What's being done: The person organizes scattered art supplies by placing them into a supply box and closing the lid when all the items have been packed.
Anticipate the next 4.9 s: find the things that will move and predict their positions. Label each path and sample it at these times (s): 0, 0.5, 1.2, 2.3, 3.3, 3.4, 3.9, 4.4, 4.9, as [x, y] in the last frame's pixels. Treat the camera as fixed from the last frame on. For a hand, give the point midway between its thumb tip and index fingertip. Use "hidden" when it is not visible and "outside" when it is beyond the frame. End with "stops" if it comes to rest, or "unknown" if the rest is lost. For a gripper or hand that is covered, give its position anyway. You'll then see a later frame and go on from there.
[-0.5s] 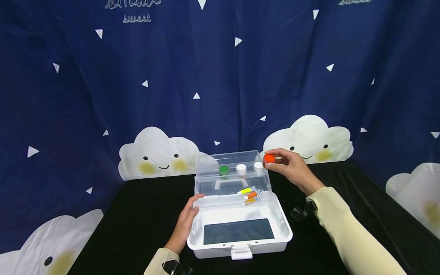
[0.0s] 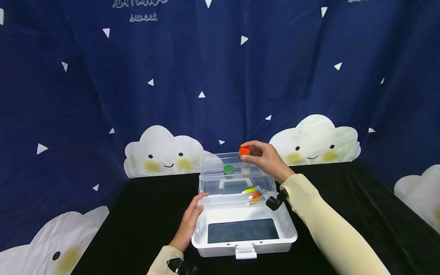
red paint jar: [245, 154] [220, 155] [208, 163] [207, 171] stops
right hand: [243, 153] [219, 154] [206, 164] [207, 173] [206, 174] [205, 174] [204, 172] [199, 177] [210, 170]

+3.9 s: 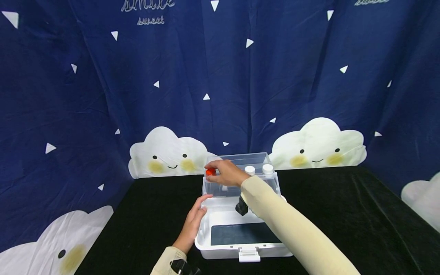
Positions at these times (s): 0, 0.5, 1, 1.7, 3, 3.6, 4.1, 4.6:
left hand: [211, 200] [211, 201] [208, 197] [203, 196] [197, 177] [204, 181] [209, 186] [209, 187]
right hand: [208, 174] [203, 178] [214, 171] [261, 157] [288, 171] [282, 173] [279, 177] [276, 181]

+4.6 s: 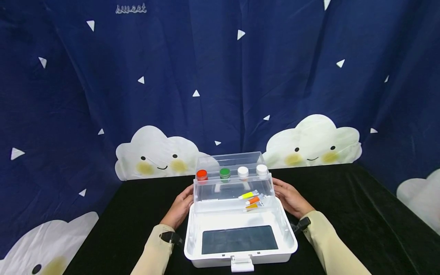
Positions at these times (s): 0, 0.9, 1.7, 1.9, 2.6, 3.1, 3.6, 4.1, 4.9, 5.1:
white supply box with clear lid: [238, 218] [238, 219] [238, 216] [238, 215] [238, 214] [238, 211] stops
left hand: [200, 189] [200, 187] [197, 182] [196, 181] [192, 177] [192, 175] [191, 170] stops
right hand: [270, 182] [271, 180] [272, 174] [273, 174] [274, 171] [274, 169] [276, 166] [280, 160] stops

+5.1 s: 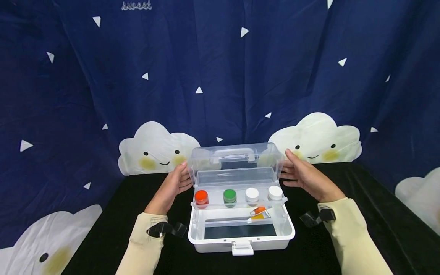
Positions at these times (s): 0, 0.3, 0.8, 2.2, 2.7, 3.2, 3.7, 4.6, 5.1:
white supply box with clear lid: [239, 205] [239, 206] [239, 207] [239, 208] [239, 202] [239, 198] stops
left hand: [192, 165] [193, 165] [193, 168] [199, 169] [202, 170] [203, 171] [202, 173] [204, 182] [203, 185]
right hand: [282, 156] [281, 158] [278, 162] [272, 166] [271, 168] [271, 171] [271, 174] [274, 177] [274, 180]

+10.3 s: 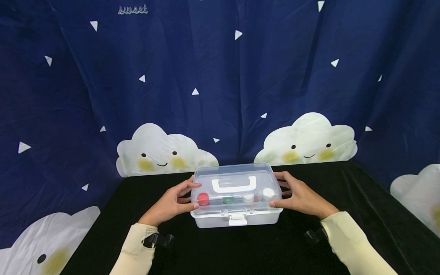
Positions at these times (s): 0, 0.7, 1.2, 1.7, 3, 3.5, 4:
left hand: [201, 196] [202, 197] [201, 197] [201, 197] [223, 207] [228, 207] [229, 209]
right hand: [273, 188] [274, 189] [274, 190] [274, 190] [254, 194] [245, 206] [243, 209]

